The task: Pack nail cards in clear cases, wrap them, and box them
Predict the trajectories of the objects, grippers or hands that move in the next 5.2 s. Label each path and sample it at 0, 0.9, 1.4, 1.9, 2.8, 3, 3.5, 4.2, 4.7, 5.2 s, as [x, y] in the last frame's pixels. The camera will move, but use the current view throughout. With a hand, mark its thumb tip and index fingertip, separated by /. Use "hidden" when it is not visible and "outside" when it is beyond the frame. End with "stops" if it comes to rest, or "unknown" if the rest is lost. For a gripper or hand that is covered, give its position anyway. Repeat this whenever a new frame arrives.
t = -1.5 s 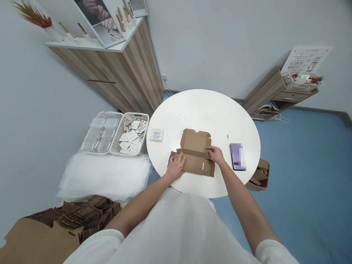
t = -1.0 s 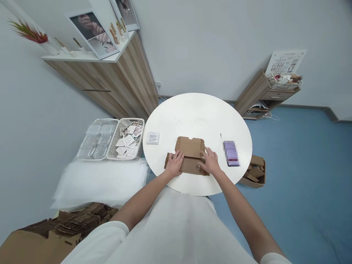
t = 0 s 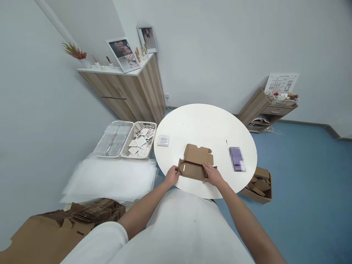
brown cardboard mailer box: [195, 164] [194, 164] [193, 163] [194, 162] [194, 162] [193, 161] [194, 162] [198, 161] [200, 160] [205, 149]

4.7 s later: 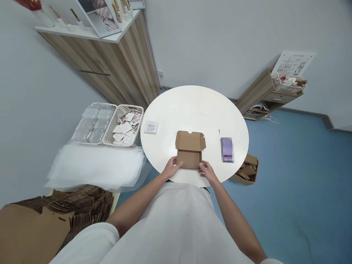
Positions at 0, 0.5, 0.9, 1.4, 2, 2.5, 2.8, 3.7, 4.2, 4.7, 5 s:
brown cardboard mailer box: [190, 150] [196, 139] stops
wrapped clear nail card case: [151, 127] [151, 127] [151, 127] [151, 127] [149, 127] [150, 130] [157, 134] [200, 145] [199, 147] [200, 144] [198, 148]
left hand: [181, 162]/[179, 157] [188, 151]/[185, 146] [188, 152]/[184, 146] [164, 149]/[160, 144] [150, 134]/[147, 126] [149, 136]/[150, 131] [155, 140]/[155, 135] [192, 151]/[194, 145] [190, 158]/[192, 149] [189, 158]/[188, 144] [186, 149]/[181, 143]
right hand: [201, 163]/[202, 161] [205, 156]/[205, 152] [206, 156]/[207, 151] [190, 156]/[190, 153] [153, 134]/[159, 130] [156, 138]/[159, 134] [164, 143]/[165, 139] [201, 154]/[200, 147] [195, 157]/[196, 150] [197, 156]/[198, 149] [208, 150]/[206, 147]

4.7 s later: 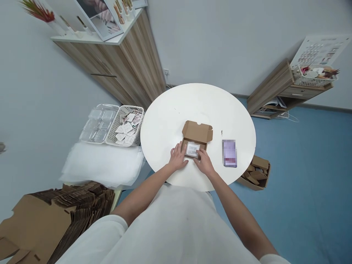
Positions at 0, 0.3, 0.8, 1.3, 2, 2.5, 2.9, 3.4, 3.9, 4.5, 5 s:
brown cardboard mailer box: [196, 140] [196, 140] [192, 146] [191, 147] [191, 147] [192, 144] [192, 152] [192, 156] [192, 156] [191, 153] [191, 147]
left hand: [187, 161]/[186, 146] [183, 151]/[179, 144] [181, 156]/[180, 154] [176, 154]/[179, 156] [172, 132]/[177, 137] [171, 131]/[179, 132] [171, 140]/[181, 143] [181, 158]/[176, 151] [181, 168]/[181, 156] [180, 158]/[181, 151] [180, 144]/[179, 143]
right hand: [195, 159]/[196, 151] [207, 153]/[206, 150] [204, 157]/[202, 154] [206, 157]/[202, 158] [213, 135]/[204, 140] [213, 135]/[204, 136] [213, 146]/[205, 146] [204, 162]/[205, 158] [201, 171]/[202, 160] [205, 158]/[204, 151] [204, 143]/[204, 150]

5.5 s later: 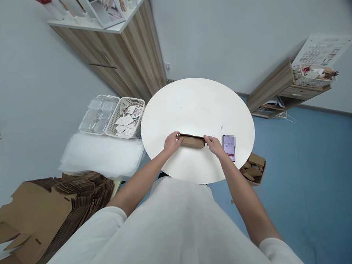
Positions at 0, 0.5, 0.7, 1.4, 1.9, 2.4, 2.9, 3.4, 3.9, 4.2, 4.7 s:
brown cardboard mailer box: [192, 141] [191, 142] [191, 143] [190, 154] [184, 162] [184, 164] [215, 176] [280, 187] hidden hidden hidden
left hand: [182, 139]/[181, 134] [178, 137]/[179, 135] [179, 140]/[179, 138] [179, 161]/[177, 154] [178, 166]/[173, 157] [176, 160]/[174, 154] [210, 170]/[206, 163] [277, 184]/[267, 174] [266, 197]/[256, 182] [235, 176]/[229, 167] [171, 167]/[171, 162]
right hand: [205, 137]/[203, 142] [205, 141]/[204, 139] [204, 144]/[204, 141] [202, 160]/[203, 154] [190, 172]/[197, 163] [192, 170]/[199, 164] [228, 181]/[230, 177] [290, 199]/[291, 197] [279, 198]/[284, 197] [261, 183]/[263, 178] [189, 162]/[189, 159]

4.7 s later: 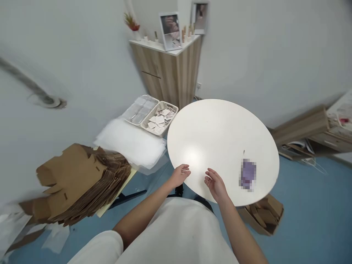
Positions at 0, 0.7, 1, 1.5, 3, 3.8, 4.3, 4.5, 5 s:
white card with pink nails: hidden hidden hidden [158, 124] [179, 147] [198, 166] [193, 163] [190, 157] [183, 150]
left hand: [191, 172]/[190, 167] [167, 174]/[165, 167] [158, 151]/[158, 146] [158, 128]/[158, 121] [175, 147]/[174, 152] [192, 168]/[190, 167] [187, 162]/[186, 162] [184, 158]/[183, 158] [177, 151]/[179, 147]
right hand: [210, 172]/[209, 169] [185, 158]/[184, 157] [177, 142]/[177, 142] [160, 124]/[162, 123] [183, 145]/[183, 147] [204, 164]/[203, 161] [199, 162]/[199, 159] [195, 158]/[198, 153] [184, 158]/[190, 148]

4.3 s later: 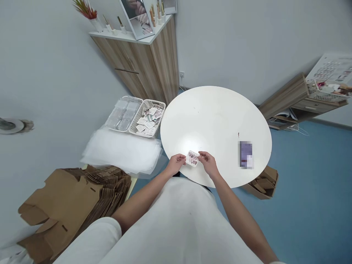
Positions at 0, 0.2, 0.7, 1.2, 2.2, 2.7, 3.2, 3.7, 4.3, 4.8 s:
white card with pink nails: [193, 158] [188, 153] [178, 146] [175, 143] [171, 140] [171, 139] [170, 136] [168, 131] [168, 129] [169, 128]
left hand: [187, 159]/[186, 160] [183, 156]/[182, 156] [174, 150]/[175, 145] [173, 150]/[173, 141] [169, 147]/[169, 140] [167, 153]/[169, 146] [167, 149]/[168, 142] [166, 144]/[167, 137] [167, 142]/[167, 134] [168, 142]/[167, 133]
right hand: [199, 156]/[198, 153] [194, 154]/[196, 147] [182, 156]/[187, 144] [180, 152]/[183, 140] [176, 148]/[179, 138] [173, 157]/[175, 147] [171, 153]/[173, 143] [169, 147]/[171, 138] [168, 144]/[171, 136] [169, 143]/[171, 135]

